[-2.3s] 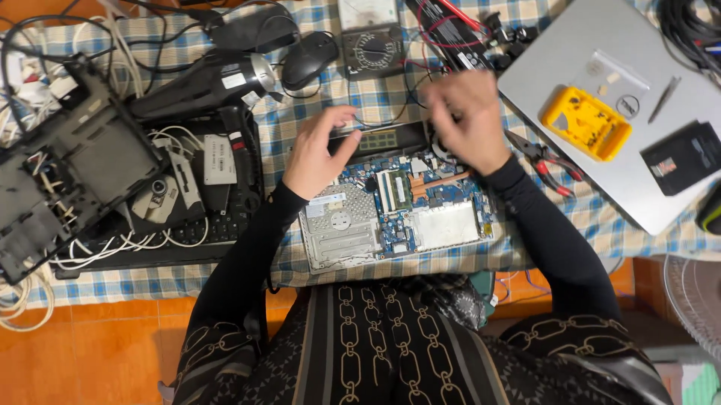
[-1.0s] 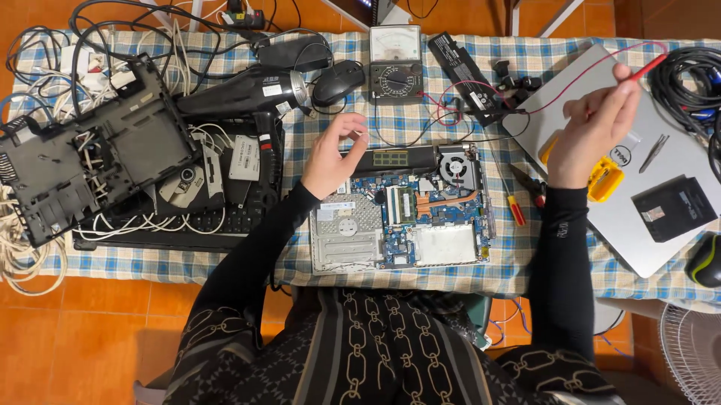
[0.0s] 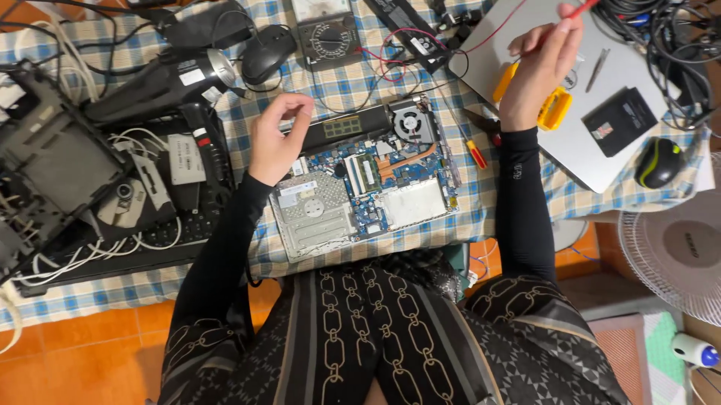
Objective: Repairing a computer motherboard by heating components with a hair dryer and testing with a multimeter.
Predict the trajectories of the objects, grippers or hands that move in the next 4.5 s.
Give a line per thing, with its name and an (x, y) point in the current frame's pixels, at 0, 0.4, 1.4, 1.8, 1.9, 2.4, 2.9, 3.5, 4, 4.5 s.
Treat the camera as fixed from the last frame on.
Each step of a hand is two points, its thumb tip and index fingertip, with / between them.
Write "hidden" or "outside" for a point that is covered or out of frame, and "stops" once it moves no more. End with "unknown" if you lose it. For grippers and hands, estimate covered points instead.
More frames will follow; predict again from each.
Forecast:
red multimeter probe: (581, 9) (545, 21) (526, 24) (493, 61) (488, 66) (548, 15) (539, 11) (404, 69) (400, 94) (393, 96)
black multimeter probe: hidden hidden hidden hidden hidden hidden (233, 47) (312, 92) (313, 98) (321, 98)
left hand: (309, 109)/(308, 102) (312, 109)/(311, 101) (452, 32)/(453, 30) unknown
right hand: (570, 27)/(561, 8) (535, 29)/(536, 24) (525, 32)/(521, 24) (489, 67)/(491, 54) (487, 69)/(488, 58) (548, 31)/(528, 24) (527, 27)/(513, 22) (396, 76)/(396, 80) (384, 104)/(385, 100) (379, 107)/(375, 108)

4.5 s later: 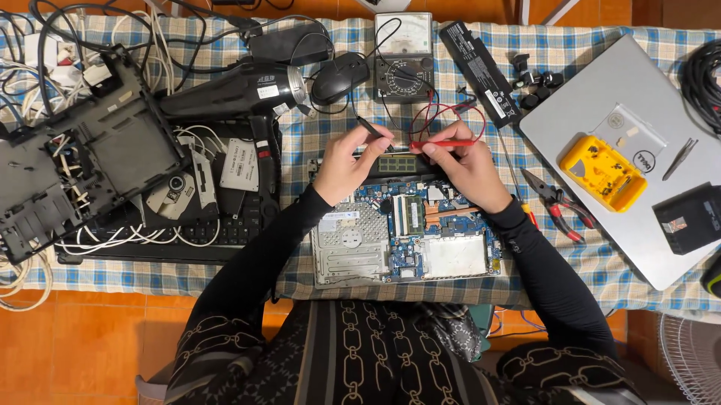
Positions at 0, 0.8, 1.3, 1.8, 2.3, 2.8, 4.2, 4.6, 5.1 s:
red multimeter probe: (446, 144) (439, 146) (435, 155) (430, 160) stops
right hand: (428, 149)/(423, 148) (423, 154)/(427, 148) (419, 160)/(423, 155) (416, 164)/(421, 160) stops

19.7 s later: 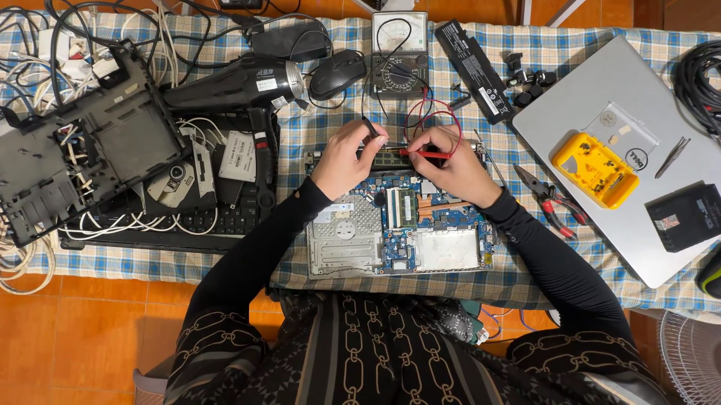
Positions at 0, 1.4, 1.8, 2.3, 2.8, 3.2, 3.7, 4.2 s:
red multimeter probe: (428, 154) (436, 155) (442, 154) (445, 149) (444, 144) (441, 147) stops
right hand: (413, 159)/(415, 152) (421, 157)/(422, 149) (426, 154)/(427, 149) (429, 146)/(428, 141) (424, 139)/(418, 141) (421, 144)/(415, 143) (420, 146)/(421, 139) (421, 146)/(426, 143)

